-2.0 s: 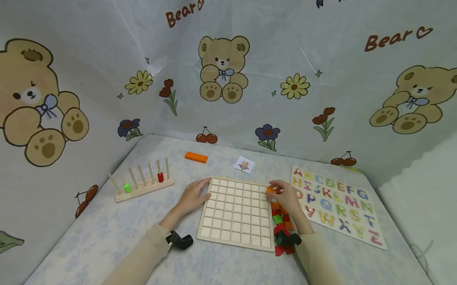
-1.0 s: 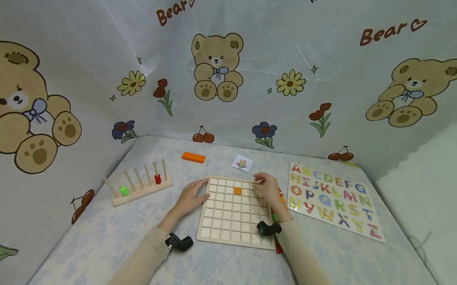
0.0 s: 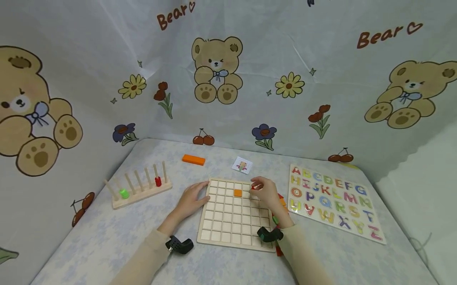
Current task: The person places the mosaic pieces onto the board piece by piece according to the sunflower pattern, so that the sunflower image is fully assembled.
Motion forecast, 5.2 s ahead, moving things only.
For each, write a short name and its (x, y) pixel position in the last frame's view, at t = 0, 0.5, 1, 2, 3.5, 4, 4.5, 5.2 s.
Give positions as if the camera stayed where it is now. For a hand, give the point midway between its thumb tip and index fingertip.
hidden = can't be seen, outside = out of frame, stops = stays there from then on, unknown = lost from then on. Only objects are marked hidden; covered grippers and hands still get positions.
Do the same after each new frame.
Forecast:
red triangle tile: (256, 187) (246, 193) stops
red triangle tile: (279, 197) (279, 197) (279, 197) (280, 192) (231, 192) stops
orange square tile: (274, 206) (274, 206) (274, 206) (274, 206) (274, 206) (274, 204) (274, 203) (269, 195)
right hand: (254, 186) (245, 193) (246, 193) (280, 194) (232, 190) (244, 187) (276, 200) (269, 193)

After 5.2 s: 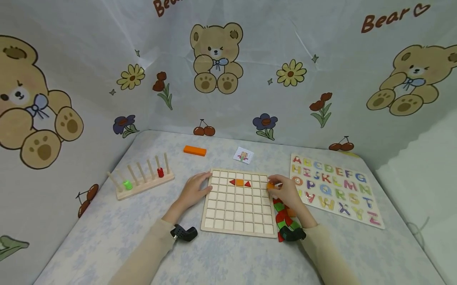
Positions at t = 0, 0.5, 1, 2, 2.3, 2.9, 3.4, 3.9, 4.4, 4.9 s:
orange square tile: (271, 185) (233, 188) stops
orange square tile: (283, 192) (283, 192) (283, 192) (284, 189) (279, 189) (247, 191) stops
orange round tile: (285, 199) (285, 199) (285, 199) hidden hidden hidden hidden (285, 198) (266, 187) (240, 189)
right hand: (271, 184) (232, 187) (230, 188) (286, 187) (280, 185) (247, 190) (262, 188) (287, 197) (267, 186) (240, 189)

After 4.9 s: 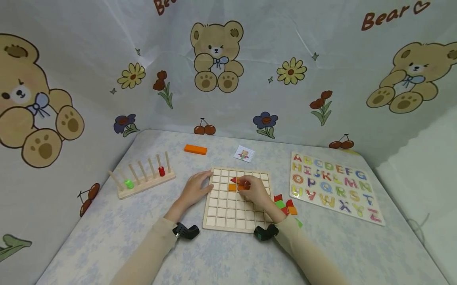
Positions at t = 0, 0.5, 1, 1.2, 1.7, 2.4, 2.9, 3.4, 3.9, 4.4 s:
red triangle tile: (277, 198) (277, 198) (277, 198) (277, 198) (277, 198) (278, 199) (270, 196) (250, 195) stops
right hand: (241, 187) (241, 187) (274, 192) (292, 198) (289, 199) (284, 197) (271, 195) (251, 195) (264, 194) (294, 207)

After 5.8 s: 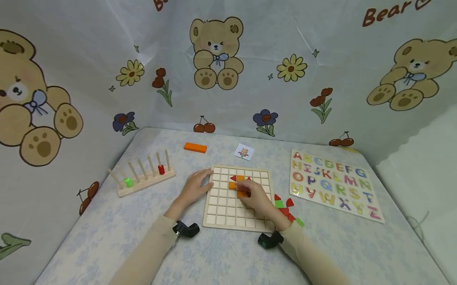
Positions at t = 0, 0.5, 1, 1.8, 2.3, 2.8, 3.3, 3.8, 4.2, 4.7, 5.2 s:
red triangle tile: (277, 197) (277, 196) (278, 196) (239, 194) (233, 193) stops
green square tile: (279, 204) (279, 204) (279, 204) (279, 204) (279, 204) (279, 204) (279, 204) (281, 203) (279, 196) (242, 200) (241, 202)
right hand: (239, 192) (266, 189) (278, 194) (240, 186) (233, 190) (229, 191) (242, 190) (282, 203) (278, 194) (243, 200) (248, 203)

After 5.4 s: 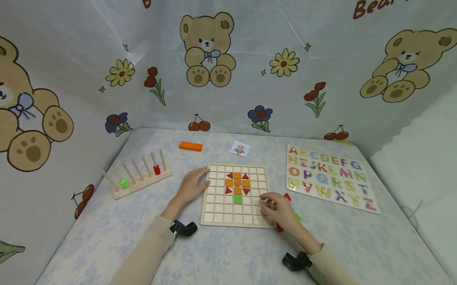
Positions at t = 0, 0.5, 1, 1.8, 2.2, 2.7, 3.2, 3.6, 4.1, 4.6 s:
green square tile: (298, 218) (296, 218) (299, 219) (241, 208) stops
green square tile: (282, 217) (282, 217) (282, 217) (282, 217) (282, 217) (281, 216) (281, 215) (276, 210) (239, 215) (239, 218)
right hand: (263, 203) (295, 214) (299, 216) (241, 207) (238, 210) (262, 206) (284, 215) (275, 210) (239, 217) (238, 220)

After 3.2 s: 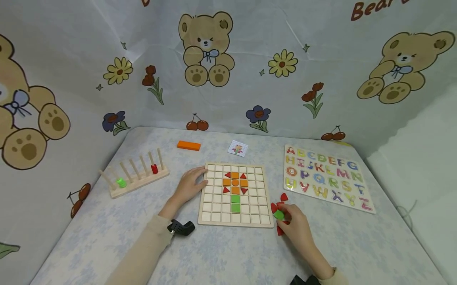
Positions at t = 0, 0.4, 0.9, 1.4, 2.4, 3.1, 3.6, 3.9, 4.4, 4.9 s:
green square tile: (278, 215) (273, 210) (236, 214) stops
red quarter-circle tile: (274, 207) (274, 207) (274, 207) (274, 207) (275, 205) (276, 206) (276, 212) (276, 209) (254, 197) (245, 200)
right hand: (281, 214) (272, 210) (236, 216) (236, 220) (277, 204) (279, 204) (278, 205) (279, 207) (257, 195) (248, 195)

